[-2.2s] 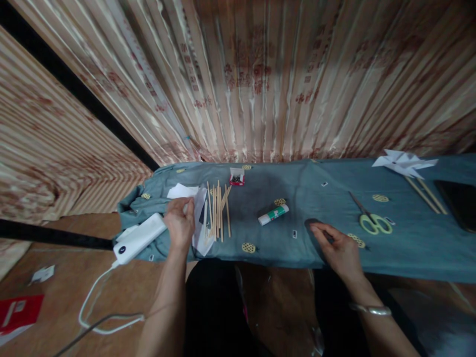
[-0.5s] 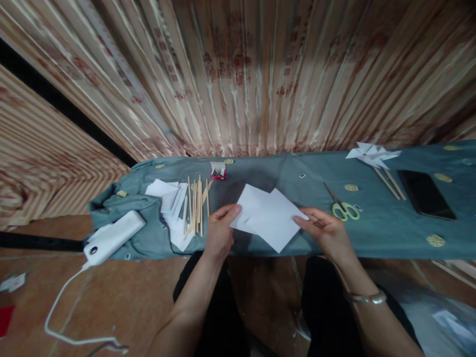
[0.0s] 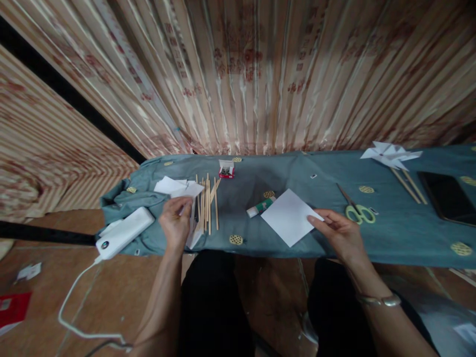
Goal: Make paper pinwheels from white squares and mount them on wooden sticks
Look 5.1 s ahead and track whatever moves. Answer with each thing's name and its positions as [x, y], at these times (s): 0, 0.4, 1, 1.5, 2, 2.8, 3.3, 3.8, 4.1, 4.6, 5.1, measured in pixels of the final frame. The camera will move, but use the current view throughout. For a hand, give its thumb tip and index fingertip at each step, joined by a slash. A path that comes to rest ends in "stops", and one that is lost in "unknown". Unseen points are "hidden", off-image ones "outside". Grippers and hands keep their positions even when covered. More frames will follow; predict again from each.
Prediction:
white paper square with diagonal creases: [291, 217] [290, 218] [287, 219] [285, 219] [284, 219] [286, 218] [303, 210] [311, 214] [307, 225] [302, 220] [296, 218]
plain white paper square: [192, 220] [187, 198] [185, 190] [183, 194] stops
left hand: [188, 201]/[191, 200] [193, 210]/[197, 209] [188, 200]/[190, 197] [184, 206]/[186, 204] [180, 206]/[182, 203] [187, 205]/[183, 199] [281, 208]/[276, 193] [285, 211]/[291, 211] [287, 228]/[294, 228] [289, 232]/[292, 228] [299, 250]/[308, 233]
right hand: [307, 217]/[309, 214] [306, 218]/[307, 215] [302, 218]/[304, 216] [299, 218]/[301, 216] [299, 219]/[301, 216] [302, 219]/[305, 215] [323, 211]/[323, 210] [333, 218]/[329, 212] [324, 238]/[315, 233] [316, 220]/[311, 219] [306, 213]/[304, 210]

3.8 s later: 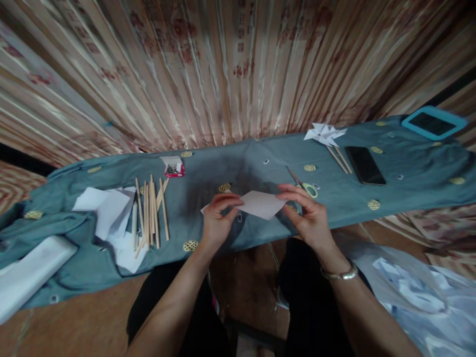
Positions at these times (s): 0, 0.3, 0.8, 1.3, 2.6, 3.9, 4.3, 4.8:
white paper square with diagonal creases: [260, 204] [260, 216] [256, 211] [252, 210] [254, 210] [255, 211] [255, 211] [254, 215]
left hand: [237, 207]/[242, 205] [243, 223]/[249, 221] [244, 227]/[247, 221] [257, 242]/[263, 223] [253, 243]/[258, 222] [252, 243]/[258, 222] [240, 248]/[249, 227] [235, 249]/[241, 227]
right hand: [279, 204]/[275, 200] [276, 225]/[268, 222] [268, 209]/[264, 208] [260, 203]/[259, 199] [269, 202]/[268, 191] [270, 207]/[269, 199] [268, 209]/[267, 201] [273, 212]/[274, 214]

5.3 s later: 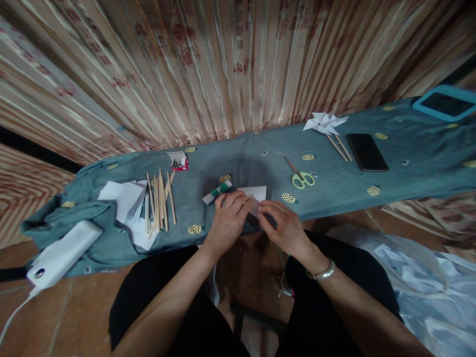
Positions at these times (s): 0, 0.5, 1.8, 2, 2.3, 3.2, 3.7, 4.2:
white paper square with diagonal creases: [253, 197] [259, 202] [245, 205] [253, 201] stops
left hand: [248, 211]/[255, 203] [252, 214]/[256, 212] [238, 213]/[241, 214] [243, 213]/[247, 212] [242, 210]/[245, 211] [252, 223]/[255, 205] [254, 224]/[255, 204] [255, 227]/[255, 205]
right hand: [263, 214]/[256, 216] [273, 213]/[264, 215] [258, 205]/[257, 208] [265, 209]/[264, 214] [265, 203]/[263, 208] [258, 197]/[257, 199] [258, 196]/[257, 198] [256, 197]/[257, 192]

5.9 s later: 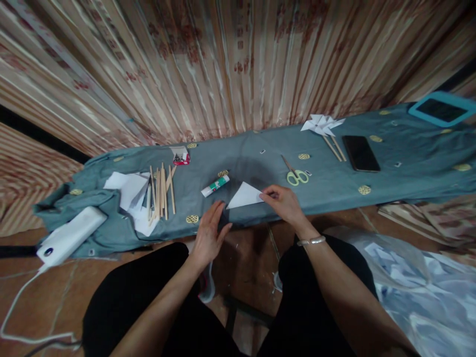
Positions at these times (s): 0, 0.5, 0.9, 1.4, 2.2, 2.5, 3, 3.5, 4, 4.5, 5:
white paper square with diagonal creases: [245, 196] [247, 186] [252, 191] [248, 201] [240, 170] [233, 165] [226, 161] [238, 164] [243, 167] stops
green-handled scissors: [294, 174] [294, 174] [294, 174] [294, 173] [278, 172] [268, 196] [273, 204] [268, 213] stops
left hand: [229, 223]/[225, 204] [226, 185]/[239, 193] [239, 192]/[249, 195] [251, 203]/[246, 197] [239, 169]/[235, 168] [230, 163]/[227, 163] [223, 161]/[220, 162] [235, 165]/[232, 166] [240, 169]/[237, 169] stops
right hand: [260, 195]/[261, 197] [263, 190]/[265, 191] [271, 189]/[272, 190] [291, 175]/[292, 171] [280, 174]/[278, 174] [269, 197]/[265, 193] [276, 206]/[266, 201] [269, 219]/[257, 206] [269, 216]/[257, 206] [266, 218]/[257, 206] [264, 216]/[256, 206]

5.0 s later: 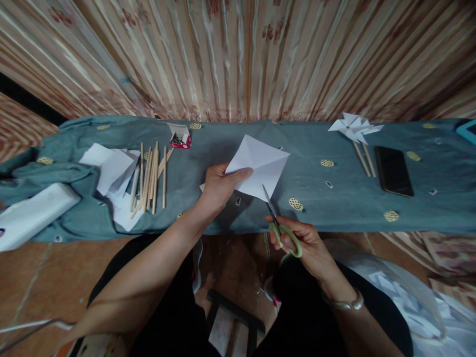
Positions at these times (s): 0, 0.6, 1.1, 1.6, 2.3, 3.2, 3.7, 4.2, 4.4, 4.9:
white paper square with diagonal creases: [257, 167] [258, 168] [263, 172] [266, 175] [267, 176] [250, 160] [274, 219] [289, 190] [285, 187] [265, 164]
green-handled scissors: [280, 227] [279, 227] [281, 226] [281, 225] [281, 224] [298, 221] [304, 207] [320, 195] [316, 198] [297, 219]
left hand: [256, 171]/[249, 170] [256, 172]/[250, 173] [259, 175]/[251, 178] [261, 178]/[254, 180] [262, 180]/[255, 181] [248, 166]/[243, 164] [270, 217]/[265, 216] [298, 211]/[288, 201] [293, 204]/[284, 203] [272, 176]/[264, 172]
right hand: [278, 238]/[267, 219] [277, 236]/[267, 219] [278, 235]/[267, 219] [277, 235]/[269, 219] [277, 234]/[269, 220] [297, 229]/[284, 215] [291, 221]/[294, 200] [301, 200]/[307, 190] [299, 201]/[301, 191] [291, 227]/[280, 212]

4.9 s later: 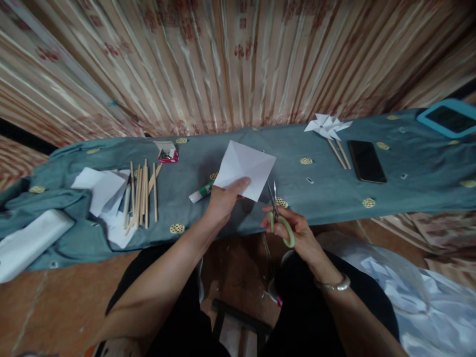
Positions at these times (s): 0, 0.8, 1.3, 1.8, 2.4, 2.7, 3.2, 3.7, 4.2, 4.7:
white paper square with diagonal creases: [245, 171] [249, 173] [250, 173] [249, 173] [247, 173] [247, 174] [250, 176] [252, 178] stops
green-handled scissors: [277, 217] [267, 224] [267, 223] [268, 225] [267, 223] stops
left hand: [251, 180]/[245, 178] [252, 183]/[246, 180] [254, 183]/[248, 180] [252, 182]/[246, 180] [251, 182]/[245, 179] [250, 183]/[245, 181] [251, 187]/[247, 184] [252, 189]/[248, 187] [253, 191]/[249, 188] [254, 192]/[249, 191]
right hand: [271, 225]/[263, 213] [262, 237]/[252, 226] [261, 237]/[254, 226] [260, 238]/[254, 226] [259, 238]/[253, 224] [260, 235]/[254, 224] stops

